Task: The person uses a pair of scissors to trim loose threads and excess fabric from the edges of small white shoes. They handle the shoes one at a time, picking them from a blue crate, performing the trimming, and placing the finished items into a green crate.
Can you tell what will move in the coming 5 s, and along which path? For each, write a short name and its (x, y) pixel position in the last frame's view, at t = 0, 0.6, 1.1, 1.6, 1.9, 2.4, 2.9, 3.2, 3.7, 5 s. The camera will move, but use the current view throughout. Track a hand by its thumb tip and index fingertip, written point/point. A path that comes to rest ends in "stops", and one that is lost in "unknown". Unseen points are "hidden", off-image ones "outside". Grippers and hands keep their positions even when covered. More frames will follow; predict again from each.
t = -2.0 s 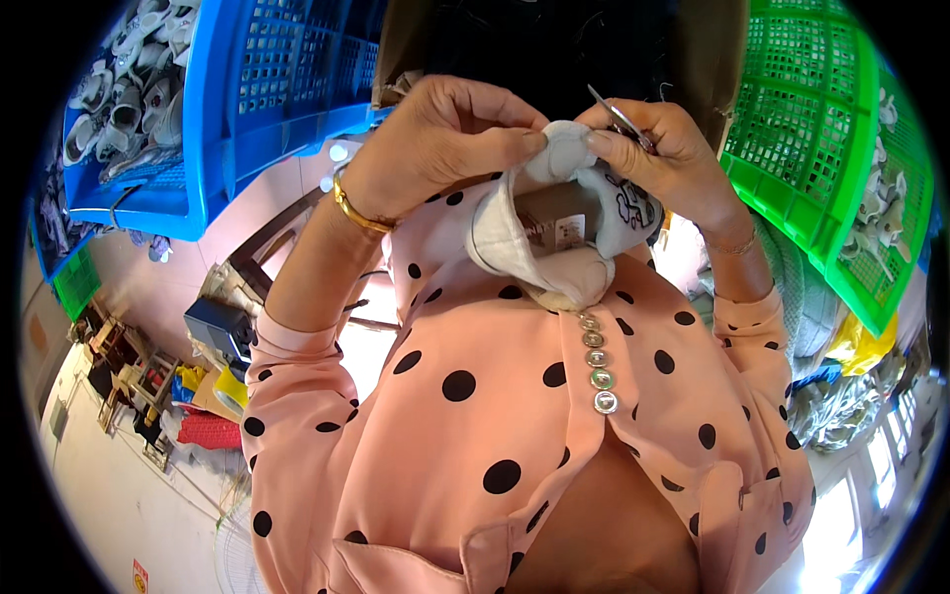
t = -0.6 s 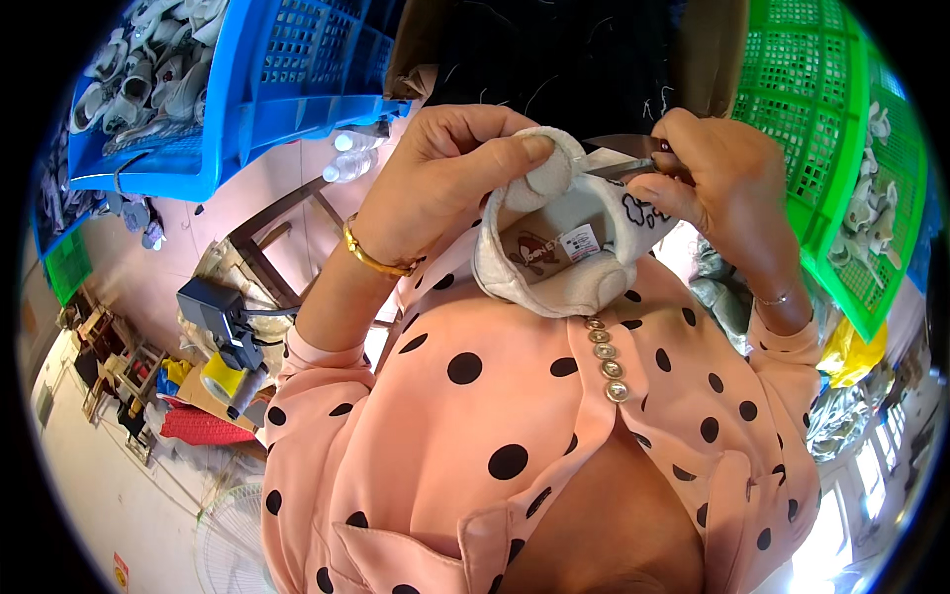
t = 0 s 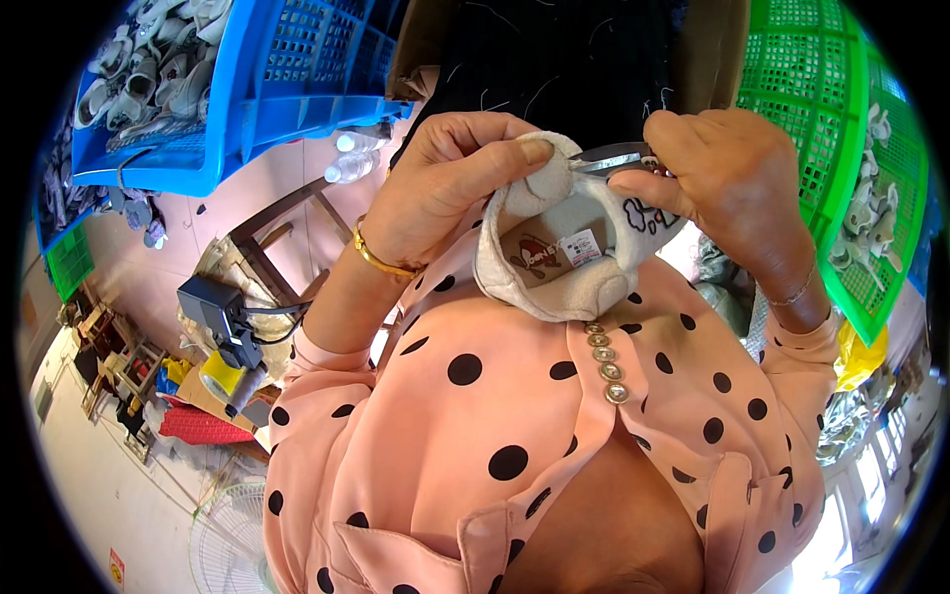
small metal thread snips: (617, 157) (618, 136) (650, 30) (617, 63) (670, 18) (633, 60) (630, 110) (596, 126) (598, 116) (641, 116)
small white shoe: (570, 230) (571, 223) (571, 189) (555, 136) (567, 88) (567, 52) (560, 116) (535, 150) (555, 152) (576, 138)
left hand: (532, 151)/(561, 152) (533, 145)/(555, 151) (523, 115)/(544, 115) (542, 65)/(555, 64) (543, 46)/(547, 24) (554, 101)/(565, 82) (537, 117)/(562, 84) (525, 137)/(534, 117) (539, 124)/(534, 113) (485, 57)/(479, 59)
right hand: (616, 187)/(682, 164) (613, 163)/(665, 149) (639, 47)/(646, 26) (588, 83)/(612, 74) (634, 21)/(636, 40) (586, 76)/(582, 89) (594, 142)/(586, 134) (570, 154)/(562, 148) (591, 127)/(616, 125) (611, 136)/(609, 151)

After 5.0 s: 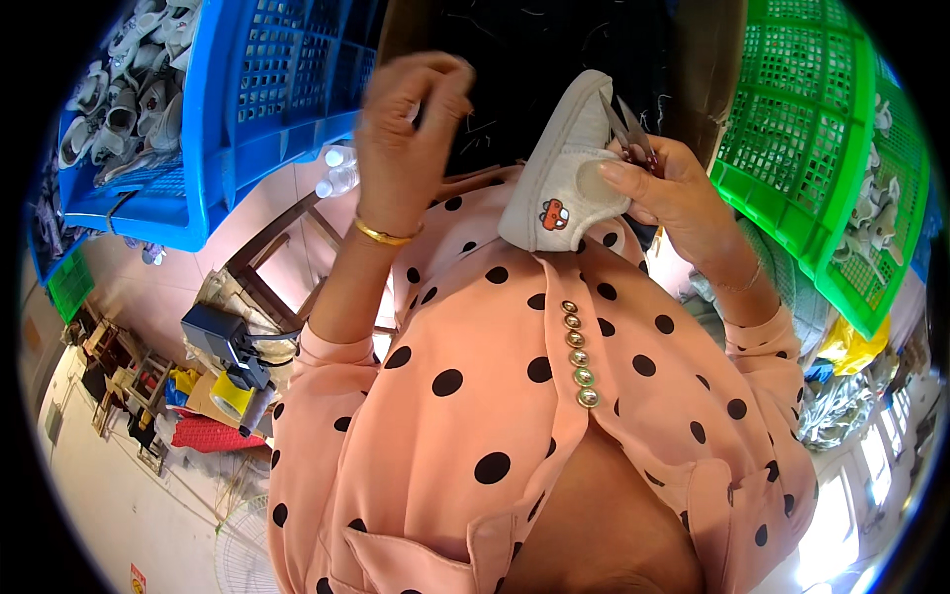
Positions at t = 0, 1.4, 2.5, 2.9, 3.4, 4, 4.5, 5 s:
small metal thread snips: (632, 140) (651, 96) (659, 84) (693, 80) (656, 85) (647, 81) (669, 64) (624, 87)
small white shoe: (564, 166) (603, 46) (608, 21) (590, 39) (545, 59) stops
left hand: (463, 83)/(458, 83) (529, 37)/(530, 26) (534, 17)/(546, 19) (573, 144)/outside (517, 79)/(491, 5) (498, 80)/(478, 9) (501, 76)/(465, 7) (518, 80)/(472, 10)
right hand: (600, 165)/(599, 177) (600, 94)/(594, 90) (601, 88)/(604, 75) (631, 75)/(606, 72) (619, 105)/(669, 92) (615, 106)/(686, 107) (643, 90)/(671, 93) (603, 115)/(670, 126)

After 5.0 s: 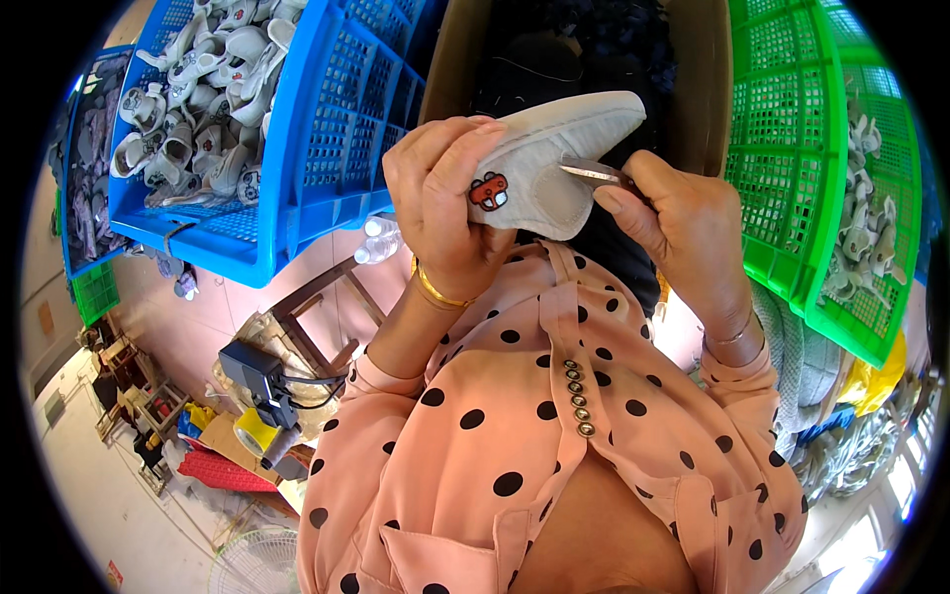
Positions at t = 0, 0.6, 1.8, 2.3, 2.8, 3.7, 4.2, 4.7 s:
small metal thread snips: (606, 175) (605, 173) (666, 138) (681, 98) (666, 112) (647, 151) hidden hidden
small white shoe: (545, 160) (548, 157) (545, 142) (584, 155) (587, 127) (571, 147) hidden hidden
left hand: (527, 175)/(493, 126) (538, 172)/(497, 124) (528, 142)/(521, 64) (530, 111)/(540, 62) (550, 105)/(550, 70) (573, 207)/(577, 173) (433, 78)/(446, 80) (284, 63)/(296, 64)
right hand: (589, 199)/(644, 201) (589, 196)/(642, 205) (624, 148)/(659, 91) (644, 108)/(635, 122) (624, 120)/(628, 134) (636, 163)/(646, 152) unknown

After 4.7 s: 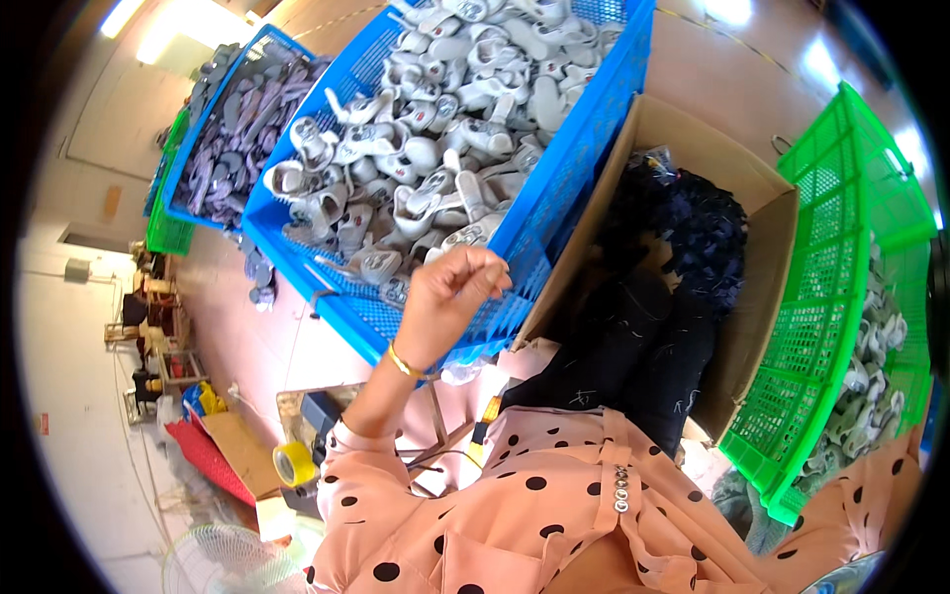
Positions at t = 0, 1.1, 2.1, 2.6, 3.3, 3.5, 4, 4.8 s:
small metal thread snips: hidden hidden hidden hidden (773, 382) (725, 397) (707, 403) (676, 412)
small white shoe: hidden hidden (466, 210) (440, 176) (738, 397) (692, 417) (670, 417) (637, 416)
left hand: (496, 269)/(501, 272) (485, 232)/(475, 239) (476, 233)/(471, 236) (438, 177)/(431, 192) (699, 400)/(732, 388) (662, 431)/(694, 428) outside (625, 387)/(617, 368)

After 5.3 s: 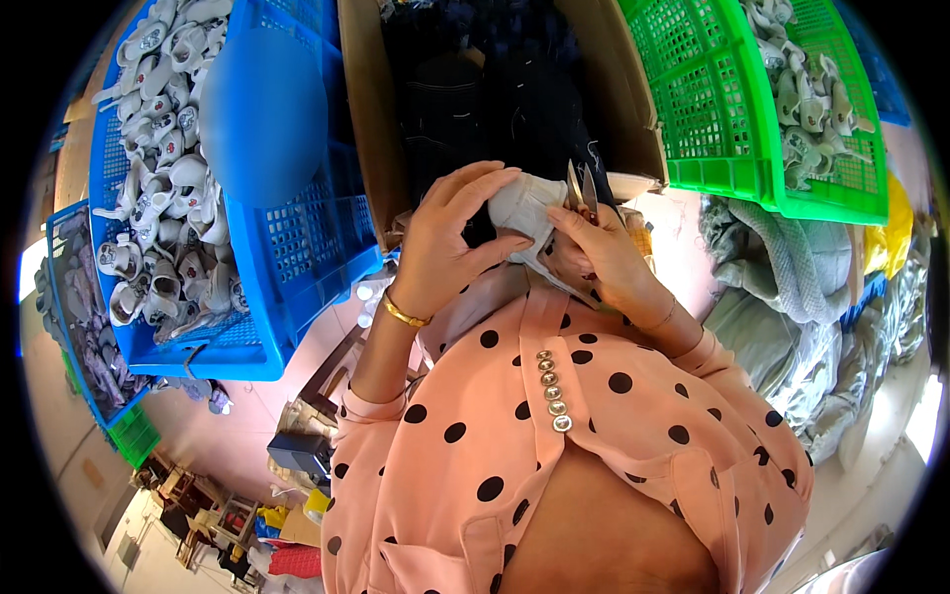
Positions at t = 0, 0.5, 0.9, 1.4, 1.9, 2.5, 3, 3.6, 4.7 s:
small metal thread snips: (582, 195) (572, 203) (565, 186) (563, 160) (581, 160) (579, 173) (587, 178) (584, 174) (579, 175)
small white shoe: (531, 215) (533, 229) (536, 220) (543, 219) (554, 209) (552, 216) stops
left hand: (523, 242)/(514, 174) (526, 192)/(526, 180) (526, 163)/(526, 157) (496, 144)/(516, 145) (537, 221)/(530, 185) (511, 179)/(520, 191) (532, 211)/(530, 197) (526, 194)/(525, 189) (518, 194)/(520, 196)
right hand: (552, 213)/(572, 242) (552, 212)/(547, 236) (562, 200)/(587, 201) (559, 183)/(573, 177) (561, 186)/(554, 156) (555, 200)/(570, 174) stops

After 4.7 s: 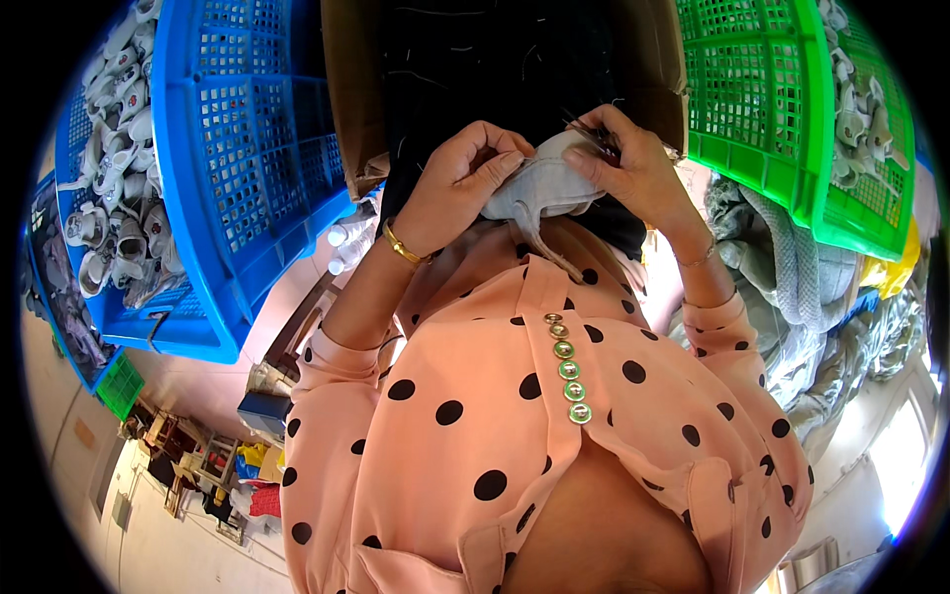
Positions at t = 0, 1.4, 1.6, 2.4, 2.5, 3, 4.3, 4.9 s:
small metal thread snips: (594, 137) (602, 158) (608, 151) (582, 127) (600, 118) (626, 241) (585, 100) (615, 136)
small white shoe: (546, 180) (563, 188) (570, 189) (567, 186) (570, 187) (587, 179) (550, 208) (550, 204)
left hand: (516, 151)/(518, 154) (554, 136)/(540, 171) (557, 134)/(538, 172) (525, 237)/(558, 199) (531, 236)/(564, 206) (555, 187)/(589, 159) (550, 154)/(555, 134) (555, 138)/(556, 132)
right hand: (566, 159)/(579, 131) (586, 168)/(608, 147) (605, 169)/(643, 156) (575, 144)/(610, 135) (587, 139)/(614, 136) (576, 253)/(592, 224) (566, 108)/(551, 143) (607, 151)/(644, 144)

